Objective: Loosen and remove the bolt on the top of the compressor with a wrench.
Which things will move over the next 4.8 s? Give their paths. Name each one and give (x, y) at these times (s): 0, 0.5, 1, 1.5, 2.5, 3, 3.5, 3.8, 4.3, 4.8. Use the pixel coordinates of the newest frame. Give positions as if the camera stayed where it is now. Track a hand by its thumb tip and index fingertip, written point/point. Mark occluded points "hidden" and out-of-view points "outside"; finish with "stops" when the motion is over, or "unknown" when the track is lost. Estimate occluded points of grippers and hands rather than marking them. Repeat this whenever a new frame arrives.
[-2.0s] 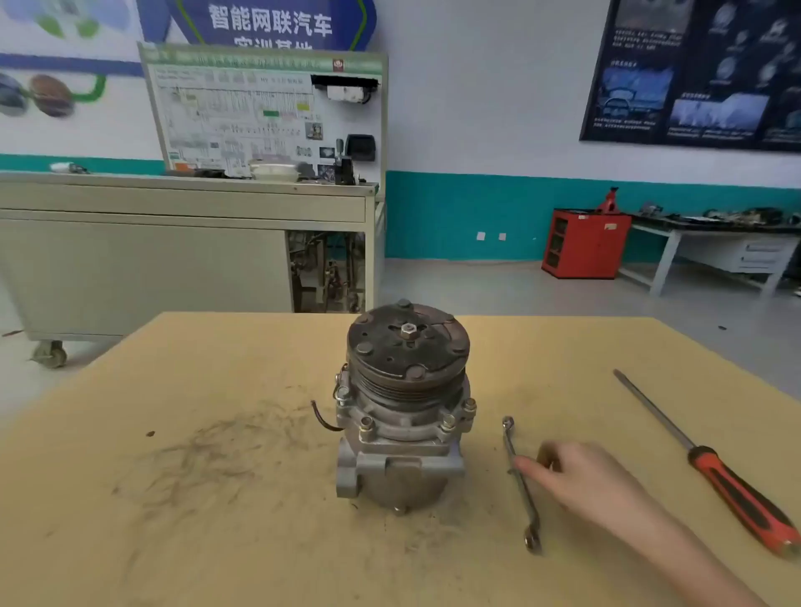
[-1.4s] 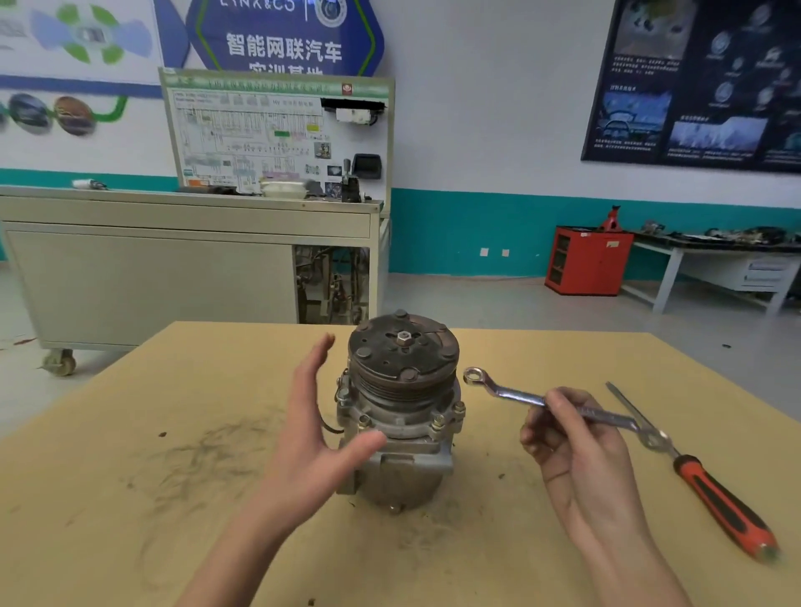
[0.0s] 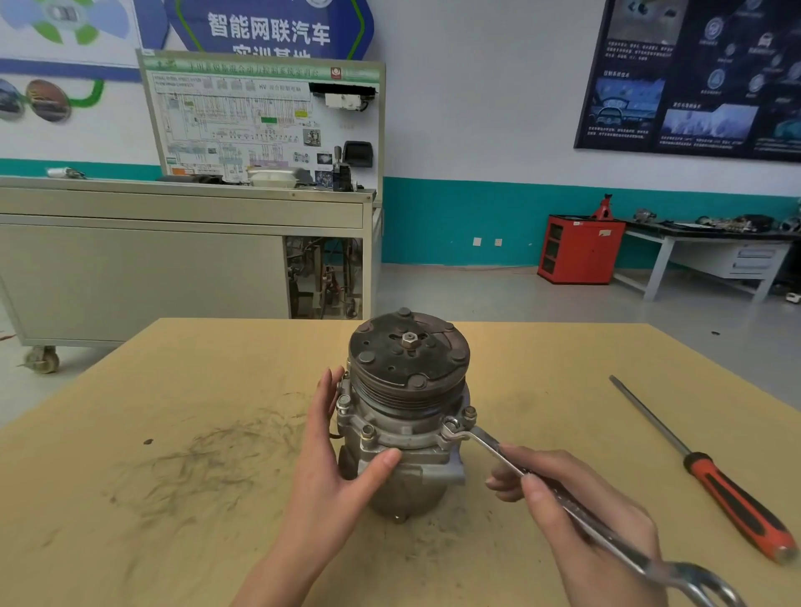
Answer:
silver offset ring wrench: (561, 503) (549, 511) (504, 388) (549, 503) (579, 440) (568, 493) (535, 398) (580, 436) (536, 539) (570, 444)
left hand: (406, 447)/(329, 365) (399, 454)/(331, 367) (400, 457)/(332, 368) (397, 455)/(332, 369) (396, 458)/(336, 371) (395, 460)/(338, 373) (398, 453)/(339, 372) (400, 462)/(338, 372) (395, 452)/(339, 372) (392, 447)/(338, 375)
right hand: (520, 482)/(499, 454) (509, 493)/(486, 474) (495, 382)/(487, 386) (496, 476)/(480, 456) (568, 407)/(526, 408) (536, 463)/(510, 463) (532, 390)/(523, 384) (588, 419)/(558, 422) (505, 487)/(484, 465) (538, 419)/(530, 423)

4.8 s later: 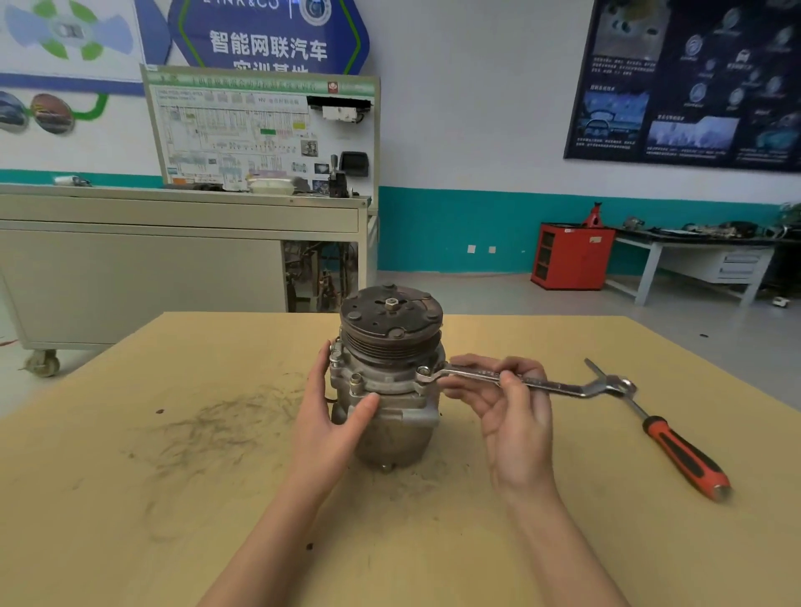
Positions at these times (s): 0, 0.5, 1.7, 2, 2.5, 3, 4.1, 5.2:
silver offset ring wrench: (523, 382) (524, 334) (522, 377) (475, 336) (458, 340) (453, 360) (528, 485) (554, 398)
hex-head housing bolt: (424, 373) (425, 378) (424, 372) (426, 373) (425, 375) (428, 392) (427, 411) (425, 417)
left hand: (377, 395)/(332, 338) (376, 390)/(331, 347) (372, 405)/(335, 364) (372, 404)/(336, 365) (409, 420)/(356, 355) (403, 444)/(358, 379) (391, 452)/(338, 385) (391, 454)/(343, 388)
right hand: (499, 366)/(491, 367) (512, 320)/(484, 334) (500, 365)/(486, 364) (484, 318)/(467, 332) (460, 322)/(443, 332) (453, 343)/(433, 355) (492, 452)/(472, 441) (529, 369)/(498, 375)

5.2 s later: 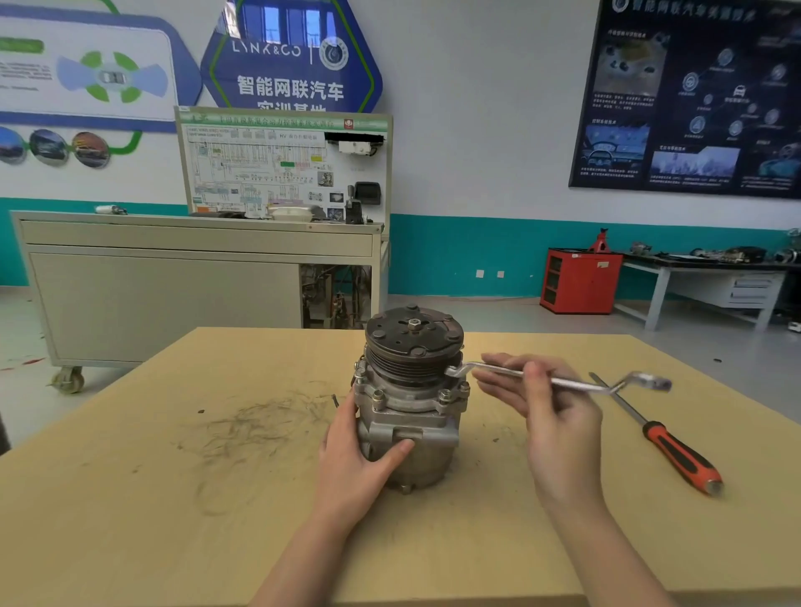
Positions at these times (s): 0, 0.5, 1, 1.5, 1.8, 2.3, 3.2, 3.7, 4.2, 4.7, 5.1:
silver offset ring wrench: (548, 379) (520, 445) (514, 359) (536, 400) (504, 456) (493, 352) (497, 458) (494, 351) (530, 394) (497, 447) (496, 356)
right hand: (528, 356)/(503, 363) (490, 415)/(468, 411) (512, 349)/(508, 343) (509, 380)/(491, 381) (479, 422)/(456, 413) (487, 343)/(479, 346) (471, 428)/(451, 417) (492, 340)/(480, 338) (499, 369)/(481, 374) (468, 413)/(450, 404) (490, 348)/(480, 346)

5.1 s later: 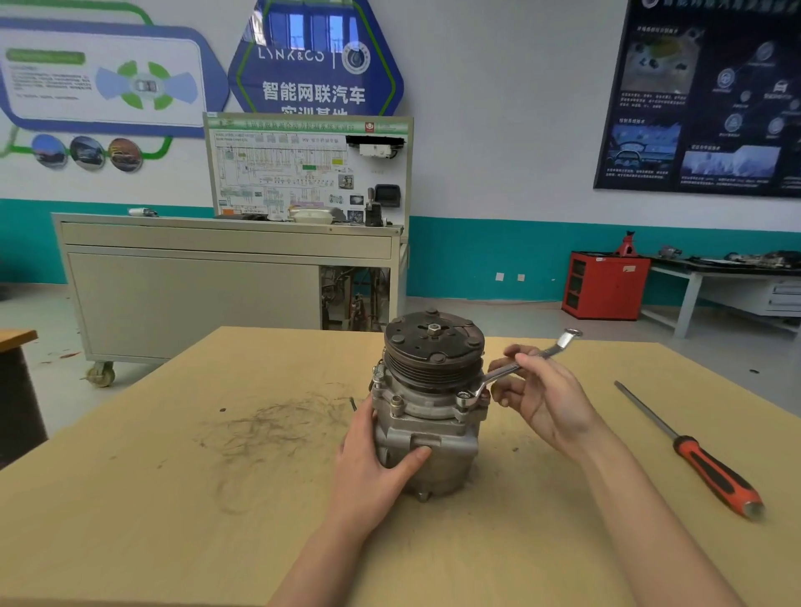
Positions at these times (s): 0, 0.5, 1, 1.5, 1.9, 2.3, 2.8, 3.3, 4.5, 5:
silver offset ring wrench: (519, 364) (564, 371) (507, 471) (562, 394) (517, 353) (578, 373) (519, 477) (539, 370) (555, 391) (527, 413)
right hand: (513, 355)/(503, 354) (557, 349)/(526, 362) (475, 443)/(468, 422) (552, 379)/(541, 374) (518, 341)/(496, 361) (563, 348)/(526, 360) (489, 449)/(477, 426) (543, 358)/(529, 361) (553, 379)/(543, 380) (476, 397)/(481, 391)

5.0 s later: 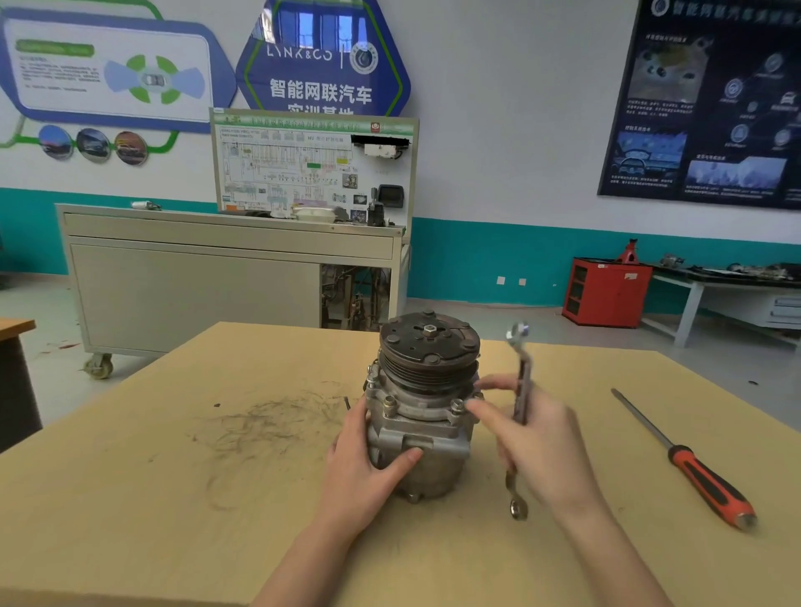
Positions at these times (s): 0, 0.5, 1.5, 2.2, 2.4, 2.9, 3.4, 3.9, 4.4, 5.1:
silver offset ring wrench: (519, 417) (499, 418) (561, 458) (582, 389) (598, 388) (554, 453) (544, 453) (534, 358) (499, 369) (455, 437)
hex-head housing bolt: (458, 405) (456, 404) (534, 466) stops
hex-head housing bolt: (478, 398) (478, 398) (478, 398) (478, 398) (478, 398) (479, 392) (478, 394) (478, 394) (430, 404) (425, 407)
left hand: (422, 444)/(383, 391) (421, 445)/(380, 392) (423, 443)/(383, 393) (421, 444)/(383, 395) (422, 444)/(381, 392) (423, 445)/(383, 393) (423, 445)/(385, 391) (499, 443)/(361, 379) (425, 450)/(343, 355) (413, 449)/(346, 373)
right hand: (469, 399)/(474, 393) (458, 404)/(460, 407) (532, 455)/(541, 460) (576, 371)/(556, 385) (586, 375)/(551, 374) (529, 425)/(509, 414) (521, 428)/(495, 411) (536, 348)/(519, 351) (502, 357)/(481, 370) (426, 413)/(440, 397)

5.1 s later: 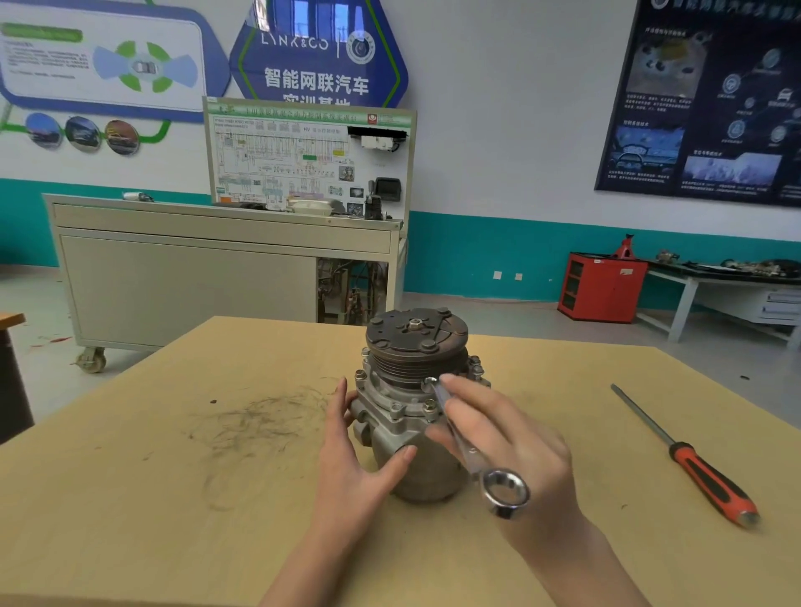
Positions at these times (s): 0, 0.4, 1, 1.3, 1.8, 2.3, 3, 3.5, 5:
silver offset ring wrench: (462, 438) (364, 454) (337, 449) (360, 458) (502, 365) (464, 370) (407, 459) (516, 349) (508, 362)
left hand: (417, 448)/(347, 371) (408, 441)/(353, 376) (410, 435)/(356, 384) (406, 442)/(354, 380) (414, 449)/(351, 377) (415, 447)/(352, 376) (412, 427)/(359, 377) (415, 452)/(349, 377) (414, 450)/(349, 375)
right hand: (432, 413)/(447, 397) (391, 416)/(380, 416) (382, 400)/(372, 422) (384, 419)/(381, 418) (495, 358)/(479, 372) (432, 368)/(433, 366) (397, 423)/(400, 422) (511, 331)/(480, 350) (501, 345)/(477, 360)

